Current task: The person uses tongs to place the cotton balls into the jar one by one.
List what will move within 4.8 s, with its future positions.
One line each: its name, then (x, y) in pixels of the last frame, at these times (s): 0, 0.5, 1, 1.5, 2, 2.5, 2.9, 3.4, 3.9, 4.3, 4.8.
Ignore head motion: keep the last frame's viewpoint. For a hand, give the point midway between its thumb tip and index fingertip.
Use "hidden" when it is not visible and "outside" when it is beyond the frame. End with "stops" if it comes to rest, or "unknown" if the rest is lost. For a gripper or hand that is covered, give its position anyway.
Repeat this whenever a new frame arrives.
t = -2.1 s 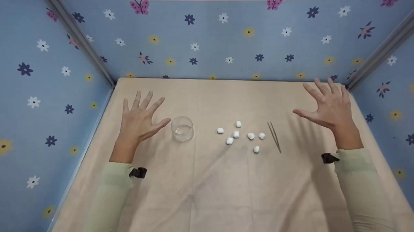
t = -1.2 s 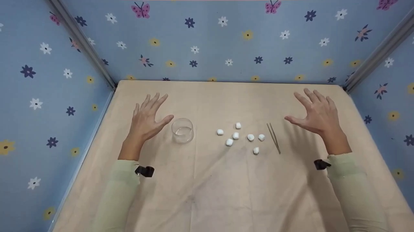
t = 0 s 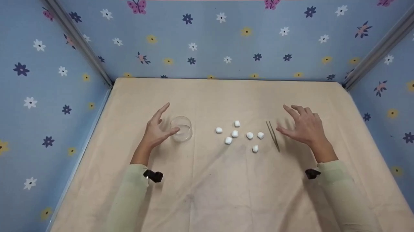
wooden tongs: (273, 136) (273, 136) (273, 136) (273, 136) (273, 135) (273, 134) (273, 133) (274, 133) (276, 131) stops
left hand: (169, 112) (173, 120) (173, 122) stops
right hand: (276, 115) (273, 120) (269, 124) (267, 128) (267, 130) (267, 130) (268, 131) (270, 131) (272, 131) (273, 128) (273, 127)

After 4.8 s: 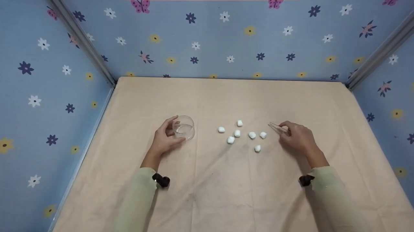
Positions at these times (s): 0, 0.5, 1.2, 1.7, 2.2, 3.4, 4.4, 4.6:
wooden tongs: (281, 129) (280, 129) (280, 127) (278, 124) (273, 123) (259, 123) (251, 123) (251, 123)
right hand: (275, 127) (275, 127) (277, 125) (275, 123) (271, 121) (255, 120) (248, 122) (247, 122)

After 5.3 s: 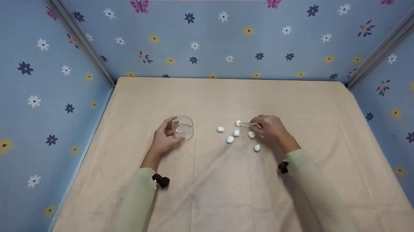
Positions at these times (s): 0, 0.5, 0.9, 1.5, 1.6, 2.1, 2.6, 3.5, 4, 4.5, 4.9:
wooden tongs: (250, 124) (250, 123) (251, 118) (249, 118) (248, 117) (245, 118) (239, 118) (225, 118) (219, 118) (211, 117) (205, 118)
white cotton ball: (238, 122) (238, 122) (239, 117) (236, 116) (236, 116) (232, 117) (226, 116) (212, 117) (206, 116) (199, 116) (192, 118)
right hand: (246, 122) (246, 122) (248, 117) (246, 116) (245, 116) (242, 116) (236, 116) (223, 115) (217, 115) (210, 114) (203, 116)

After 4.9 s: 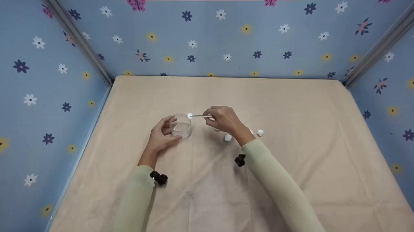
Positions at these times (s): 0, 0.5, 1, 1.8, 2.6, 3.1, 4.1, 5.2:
wooden tongs: (202, 116) (197, 118) (196, 120) (196, 120) (200, 118) (205, 116) (217, 116) (227, 119)
white cotton ball: (190, 116) (184, 118) (183, 120) (183, 129) stops
right hand: (201, 114) (195, 116) (194, 117) (194, 117) (198, 115) (204, 114) (215, 113) (225, 117)

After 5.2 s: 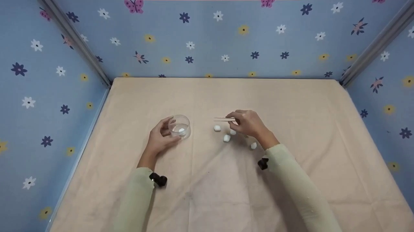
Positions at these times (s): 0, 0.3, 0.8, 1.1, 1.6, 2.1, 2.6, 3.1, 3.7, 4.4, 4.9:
white cotton ball: (217, 128) (217, 128) (217, 128) (217, 128) (217, 129) (217, 128) (218, 128) (218, 124) (218, 118) (215, 116) (212, 116)
right hand: (223, 117) (224, 120) (225, 124) (225, 125) (225, 126) (226, 125) (226, 125) (227, 122) (227, 116) (225, 115) (222, 113)

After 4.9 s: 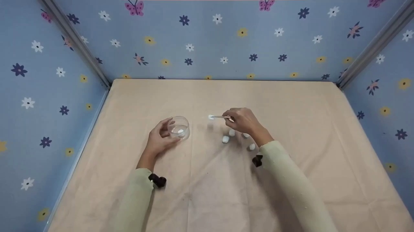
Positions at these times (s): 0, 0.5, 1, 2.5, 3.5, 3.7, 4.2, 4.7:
wooden tongs: (223, 117) (219, 116) (212, 116) (193, 120) (194, 121) (194, 121) (196, 121) (200, 121)
white cotton ball: (212, 117) (208, 116) (201, 117) (181, 121) (182, 126) stops
right hand: (221, 115) (217, 114) (211, 114) (191, 118) (192, 119) (192, 119) (194, 119) (199, 119)

